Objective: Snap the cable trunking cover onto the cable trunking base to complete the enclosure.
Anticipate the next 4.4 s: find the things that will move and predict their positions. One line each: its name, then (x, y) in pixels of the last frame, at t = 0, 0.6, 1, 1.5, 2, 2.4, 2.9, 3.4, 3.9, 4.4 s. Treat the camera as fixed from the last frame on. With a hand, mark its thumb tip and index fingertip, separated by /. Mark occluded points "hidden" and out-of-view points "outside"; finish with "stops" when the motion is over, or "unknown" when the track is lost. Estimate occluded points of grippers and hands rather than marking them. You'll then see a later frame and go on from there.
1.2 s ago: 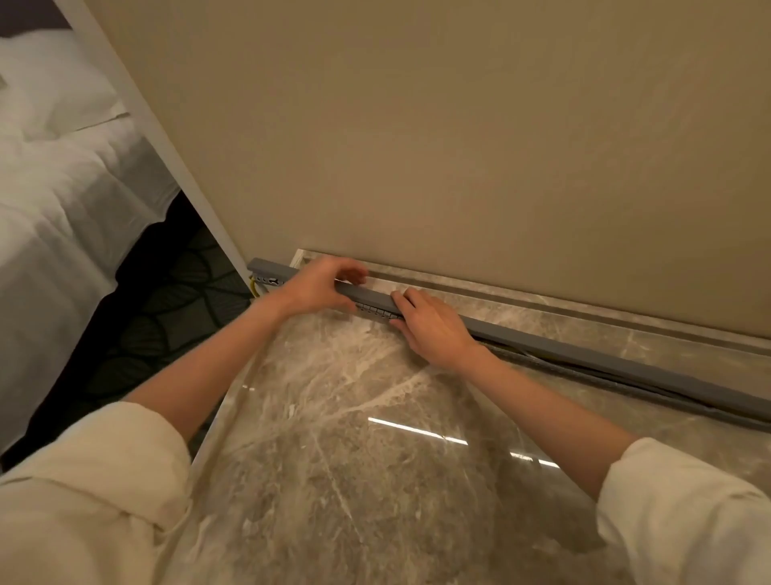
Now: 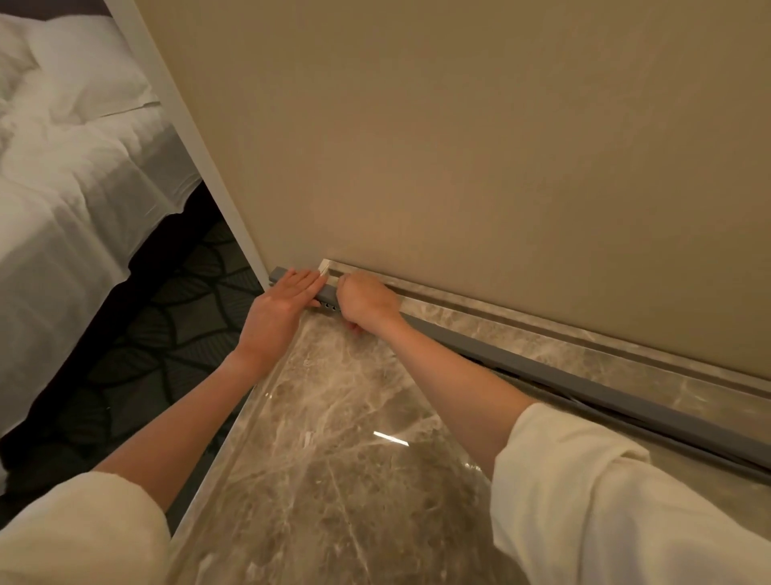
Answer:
long grey cable trunking with cover: (518, 368) (519, 355) (521, 365) (515, 365) (506, 364) (506, 365) (533, 376) (554, 400) (591, 422) (644, 449)
left hand: (305, 303)/(316, 276) (290, 255)/(299, 292) (316, 266)/(312, 268) (306, 273)/(295, 270) (309, 276)/(296, 272) (310, 277)/(302, 275) (302, 275)/(308, 296) (302, 320)/(321, 294) (317, 324)/(326, 328) (493, 395)/(478, 380)
right hand: (350, 295)/(345, 310) (358, 285)/(344, 294) (340, 277)/(343, 300) (344, 280)/(339, 295) (346, 277)/(340, 285) (348, 273)/(349, 288) (355, 295)/(374, 318) (396, 342)/(380, 317) (441, 370)/(453, 356) (581, 427)/(579, 407)

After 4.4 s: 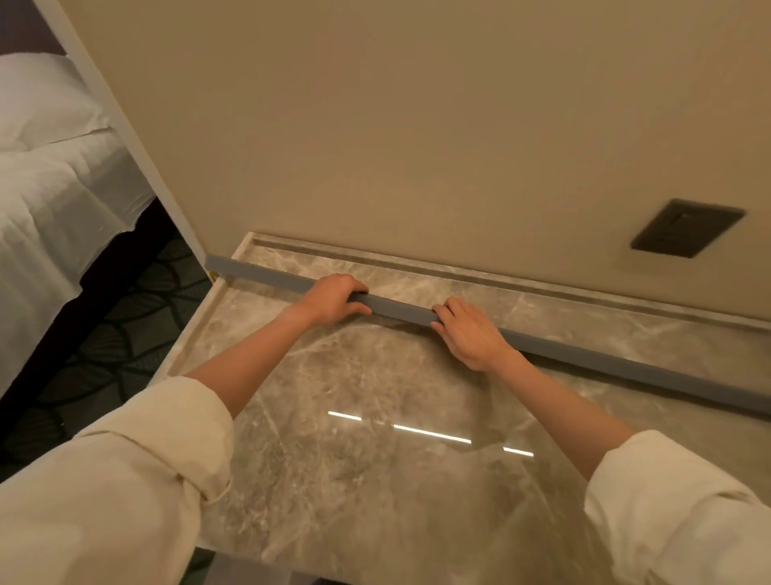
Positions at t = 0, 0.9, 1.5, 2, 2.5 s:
long grey cable trunking with cover: (476, 332) (510, 331) (511, 281) (511, 272) (505, 277)
left hand: (371, 309)/(363, 303) (450, 320)/(463, 309) (422, 273)/(426, 263) (402, 274)/(424, 253) (406, 279)/(419, 264)
right hand: (432, 322)/(437, 314) (585, 345)/(581, 332) (601, 300)/(593, 283) (599, 283)/(590, 268) (577, 307)/(584, 281)

